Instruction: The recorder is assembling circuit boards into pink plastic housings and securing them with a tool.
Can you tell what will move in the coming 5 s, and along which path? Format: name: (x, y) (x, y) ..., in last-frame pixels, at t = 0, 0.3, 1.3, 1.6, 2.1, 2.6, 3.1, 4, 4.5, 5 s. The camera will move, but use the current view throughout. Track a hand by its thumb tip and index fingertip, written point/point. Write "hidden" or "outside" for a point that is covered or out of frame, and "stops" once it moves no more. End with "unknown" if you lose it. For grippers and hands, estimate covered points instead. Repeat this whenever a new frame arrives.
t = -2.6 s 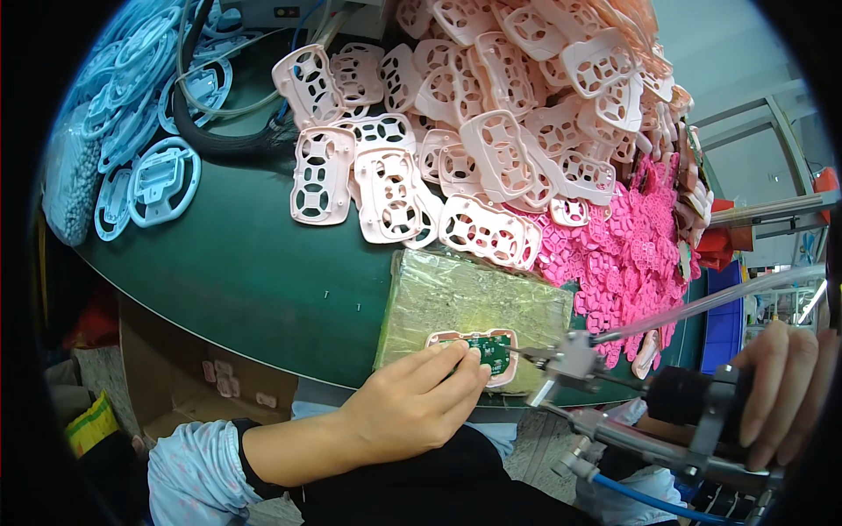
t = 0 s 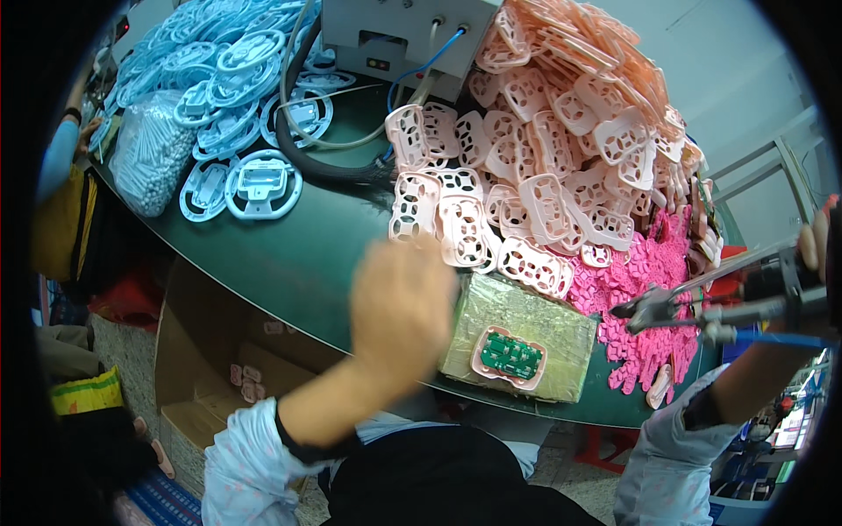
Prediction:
pale pink perforated cover: (413, 208) (387, 196) (525, 333) (530, 327) (539, 351) (544, 358) (561, 353) (549, 352) (506, 357) (496, 357)
hot pink button pad: hidden hidden hidden (568, 347) (542, 350) (549, 355) (566, 348) (551, 349) (532, 351) (510, 354)
left hand: (453, 290)/(443, 260) (378, 209)/(376, 208) (527, 307)/(543, 307) (552, 358)/(548, 310) (542, 376)/(556, 328) (536, 377)/(540, 324) (546, 377)/(543, 319) (500, 388)/(500, 306) (501, 393)/(489, 314) (503, 397)/(493, 314)

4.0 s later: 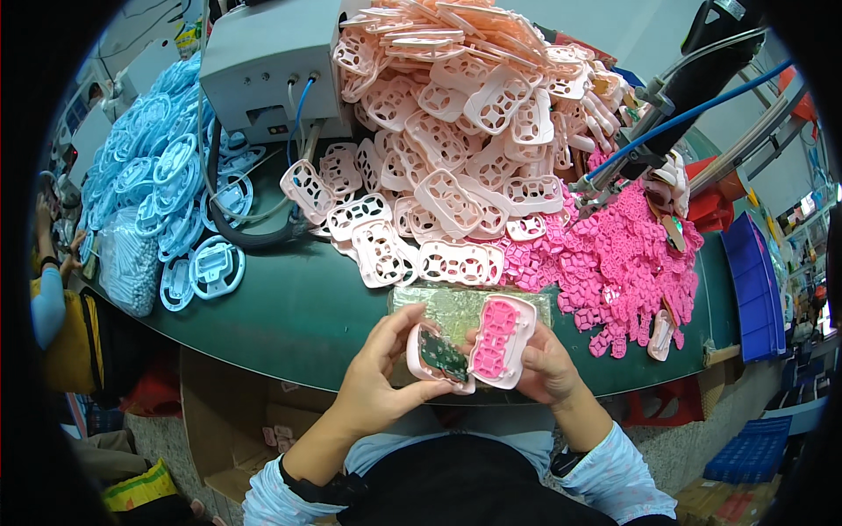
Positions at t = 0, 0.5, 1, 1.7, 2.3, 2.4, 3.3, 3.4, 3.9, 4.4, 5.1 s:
black powered screwdriver with screw feeder: (684, 95) (684, 95) (684, 95) (684, 95) (684, 95) (684, 95) (684, 95) (684, 95) (684, 95) (684, 95) (687, 281)
pink housing with green circuit board: (441, 358) (429, 368) (426, 357) (453, 397) (475, 364) (475, 368) (474, 361) (475, 358) (478, 350) (460, 348) (459, 330)
pale pink perforated cover: (503, 341) (456, 356) (446, 357) (461, 388) (477, 368) (476, 374) (474, 366) (474, 364) (477, 355) (462, 366) (464, 360)
hot pink button pad: (495, 338) (470, 346) (444, 354) hidden hidden hidden hidden hidden hidden hidden hidden
left hand: (447, 389)/(427, 312) (438, 394)/(419, 321) (446, 397)/(421, 321) (457, 413)/(430, 321) (468, 391)/(460, 310) (467, 397)/(459, 328) (456, 376)/(462, 344) (456, 373)/(462, 342) (459, 363)/(466, 335) (445, 358)/(453, 325) (495, 352)/(490, 323)
right hand: (525, 351)/(492, 303) (467, 389)/(448, 341) (449, 402)/(440, 355) (455, 401)/(454, 367) (513, 294)/(474, 328) (539, 294)/(491, 336) (470, 383)/(473, 345) (470, 379)/(475, 342) (473, 365)/(479, 333) (635, 222)/(643, 194) (773, 179)/(766, 84)

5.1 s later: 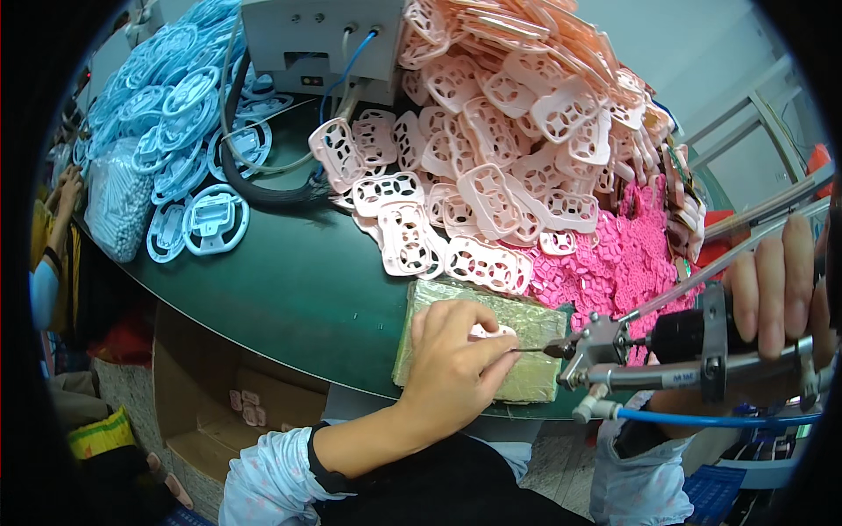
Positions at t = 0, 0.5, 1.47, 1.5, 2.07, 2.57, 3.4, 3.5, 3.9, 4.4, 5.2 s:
black powered screwdriver with screw feeder: (717, 331) (689, 372) (723, 349) (727, 360) (622, 309) (654, 310) (678, 387) (680, 396) (519, 391) (780, 215) (727, 126)
pink housing with green circuit board: (482, 338) (478, 344) (474, 347) (485, 347) (482, 347) (476, 343) (481, 338) (485, 337) (489, 337) (478, 349) (473, 423)
pale pink perforated cover: (474, 366) (482, 364) (479, 366) (490, 367) (488, 367) (465, 359) (473, 355) (475, 356) (479, 355) (482, 369) (470, 432)
left hand: (508, 362)/(509, 333) (478, 369)/(488, 324) (475, 372)/(488, 330) (475, 373)/(488, 330) (473, 375)/(487, 333) (510, 404)/(511, 352) (511, 397)/(516, 357) (513, 395)/(518, 359) (516, 392)/(529, 349) (447, 371)/(485, 330) (451, 450)/(478, 405)
right hand: (803, 267)/(825, 201) (771, 365)/(754, 364) (799, 389)/(793, 389) (799, 389)/(793, 389) (725, 293)/(750, 189) unknown

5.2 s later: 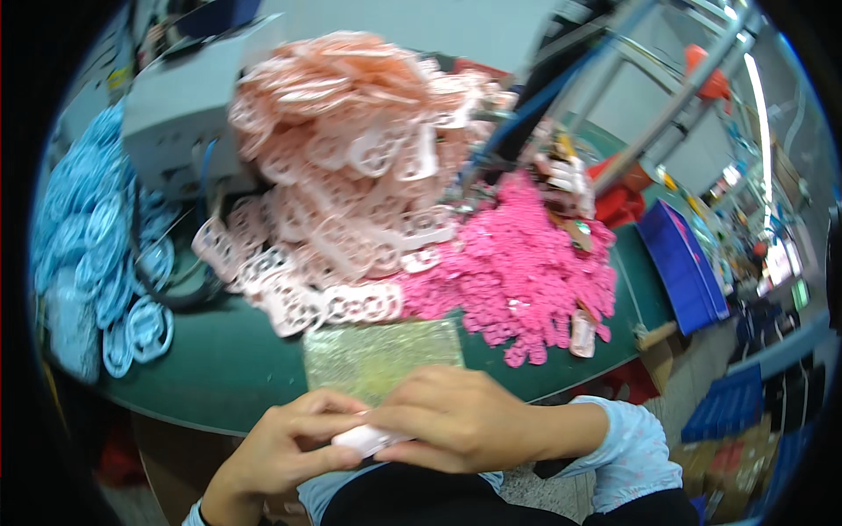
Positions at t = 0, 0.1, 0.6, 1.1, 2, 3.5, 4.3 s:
pink housing with wires: (583, 333) (583, 333) (583, 333) (582, 334) (394, 395) (398, 383) (393, 388)
green and brown circuit board: (587, 309) (587, 309) (587, 309) (585, 312) (340, 368) (359, 361) (413, 414)
left hand: (361, 465)/(373, 423) (360, 465)/(372, 424) (222, 513)/(225, 488) (298, 490)/(304, 461) (328, 368)/(335, 348) (360, 370)/(357, 341) (377, 409)/(394, 394)
right hand: (389, 456)/(384, 420) (382, 446)/(383, 416) (469, 386)/(469, 369) (571, 345)/(582, 347) (426, 413)/(384, 354) (404, 390)/(399, 360) (426, 401)/(418, 393)

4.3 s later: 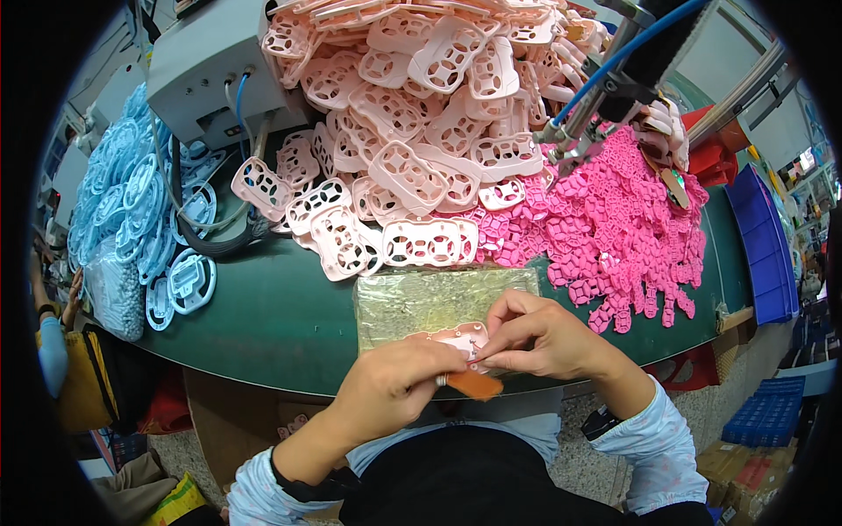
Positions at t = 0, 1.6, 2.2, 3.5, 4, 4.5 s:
pink housing with wires: (455, 347) (438, 352) (443, 353) (447, 357) (434, 362) (433, 361)
green and brown circuit board: (474, 384) hidden (446, 420) (440, 392) (429, 355) (431, 352)
left hand: (433, 371)/(455, 356) (448, 422)/(449, 398) (449, 418)/(447, 398) (437, 398)/(464, 368) (435, 394)/(441, 364) (435, 394)/(430, 347)
right hand: (492, 366)/(483, 355) (491, 368)/(489, 355) (503, 410)/(484, 378) (477, 408)/(475, 392) (473, 361)/(461, 344) (472, 375)/(465, 349)

